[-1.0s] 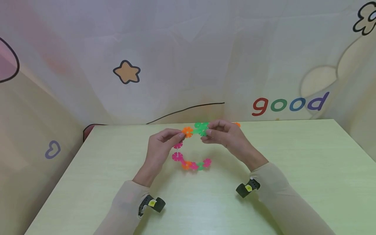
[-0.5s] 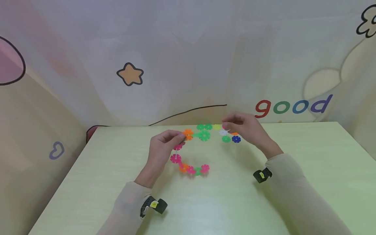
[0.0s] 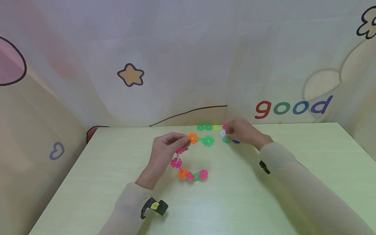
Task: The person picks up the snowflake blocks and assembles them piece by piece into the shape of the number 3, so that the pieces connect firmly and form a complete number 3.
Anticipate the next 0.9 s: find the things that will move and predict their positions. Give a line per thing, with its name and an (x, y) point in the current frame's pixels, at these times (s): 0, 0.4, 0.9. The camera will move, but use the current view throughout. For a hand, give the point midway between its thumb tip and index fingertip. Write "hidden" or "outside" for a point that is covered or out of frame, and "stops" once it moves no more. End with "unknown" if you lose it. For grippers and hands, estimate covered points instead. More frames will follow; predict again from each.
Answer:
green snowflake block: (225, 140) (225, 140) (213, 133)
right hand: (225, 136) (224, 139) (216, 130)

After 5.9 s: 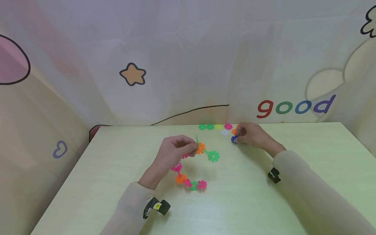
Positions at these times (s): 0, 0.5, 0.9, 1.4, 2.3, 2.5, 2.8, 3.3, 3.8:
multicolored snowflake block chain: (186, 164) (187, 166) (187, 167) (187, 168) (187, 169) (187, 169) (187, 166) (192, 161) (201, 156)
green snowflake block: (197, 140) (201, 142) (202, 144) (202, 146) (202, 148) (202, 148) (200, 145) (202, 141) (202, 141)
blue snowflake block: (234, 139) (212, 130) (205, 133) (202, 137) (201, 139) (201, 140) (198, 137) stops
left hand: (198, 144) (201, 146) (202, 148) (202, 150) (201, 151) (201, 150) (200, 146) (199, 142) (195, 137)
right hand: (234, 137) (214, 127) (208, 129) (204, 133) (204, 138) (204, 138) (202, 134) (202, 133) (198, 134)

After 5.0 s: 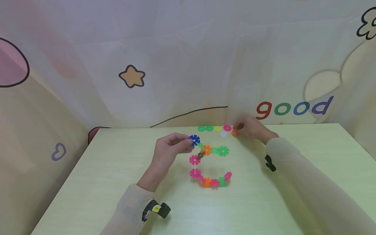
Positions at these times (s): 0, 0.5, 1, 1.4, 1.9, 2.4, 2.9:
multicolored snowflake block chain: (198, 160) (197, 160) (196, 162) (196, 163) (195, 165) (193, 165) (198, 163)
orange snowflake block: (234, 133) (234, 135) (214, 128) (200, 129) (197, 133) (196, 136) (194, 137)
right hand: (233, 131) (233, 133) (216, 126) (204, 126) (201, 130) (201, 133) (196, 133)

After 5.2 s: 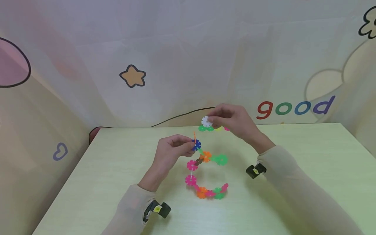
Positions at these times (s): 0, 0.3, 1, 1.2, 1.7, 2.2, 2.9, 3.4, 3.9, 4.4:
multicolored snowflake block chain: (196, 165) (195, 166) (193, 166) (193, 166) (195, 165) (208, 166) (207, 167) stops
green snowflake block: (200, 151) (200, 152) (199, 154) (199, 154) (200, 153) (208, 153) (207, 154) stops
white snowflake block: (207, 121) (199, 125) (197, 129) (197, 131) (194, 131) (193, 137) stops
orange snowflake block: hidden hidden (241, 129) (241, 129) (241, 129) (241, 129) (241, 129) (240, 129) (239, 130) (219, 123)
left hand: (195, 141) (195, 141) (196, 142) (196, 142) (195, 142) (194, 138) (192, 137) stops
right hand: (209, 119) (202, 122) (200, 127) (200, 128) (197, 129) (196, 133) (226, 115) (240, 126) (238, 129) (220, 122)

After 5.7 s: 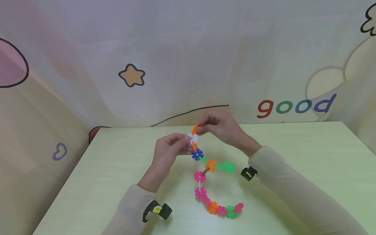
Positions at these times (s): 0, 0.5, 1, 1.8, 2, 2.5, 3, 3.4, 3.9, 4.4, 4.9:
multicolored snowflake block chain: (204, 173) (206, 174) (216, 171) (216, 170) (216, 171) (215, 172) (215, 172) (214, 172) (213, 173) stops
green snowflake block: (204, 160) (205, 161) (213, 160) (212, 160) (212, 160) (211, 161) (211, 162) (209, 162) (209, 163) stops
blue snowflake block: (197, 155) (199, 155) (204, 157) (204, 157) (204, 157) (203, 158) (202, 158) (201, 159) (201, 160) stops
orange snowflake block: (194, 147) (196, 148) (200, 151) (199, 151) (199, 152) (198, 152) (198, 153) (198, 152) (198, 153) stops
white snowflake block: (193, 138) (194, 140) (196, 144) (195, 144) (195, 145) (195, 145) (196, 145) (195, 145) (195, 147) stops
orange snowflake block: (195, 130) (196, 131) (195, 135) (195, 136) (195, 137) (195, 137) (195, 137) (196, 136) (197, 137) (197, 138) (198, 139)
pink snowflake block: (228, 127) (228, 127) (228, 127) (228, 127) (228, 127) (227, 128) (223, 127) (211, 119) (202, 127) (198, 129) (199, 131)
right hand: (200, 128) (201, 130) (197, 132) (224, 120) (227, 124) (226, 128) (224, 125) (212, 117) (204, 124) (201, 127) (203, 130)

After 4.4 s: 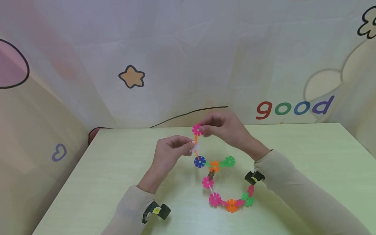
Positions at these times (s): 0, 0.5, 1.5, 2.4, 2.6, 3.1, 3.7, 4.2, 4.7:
multicolored snowflake block chain: (211, 175) (212, 177) (221, 173) (223, 170) (222, 170) (221, 171) (221, 172) stops
green snowflake block: (207, 164) (207, 166) (217, 163) stops
blue snowflake block: (200, 162) (200, 163) (208, 160) (208, 163) stops
orange snowflake block: (196, 139) (197, 140) (197, 140) (194, 146) stops
pink snowflake block: (197, 130) (198, 132) (194, 133) (191, 138) stops
yellow snowflake block: (218, 129) (218, 129) (218, 129) (218, 129) (218, 129) (218, 129) (219, 131) (208, 122) (197, 126)
right hand: (201, 128) (202, 131) (197, 132) (213, 113) (218, 115) (219, 126) (219, 131) (211, 121) (201, 125)

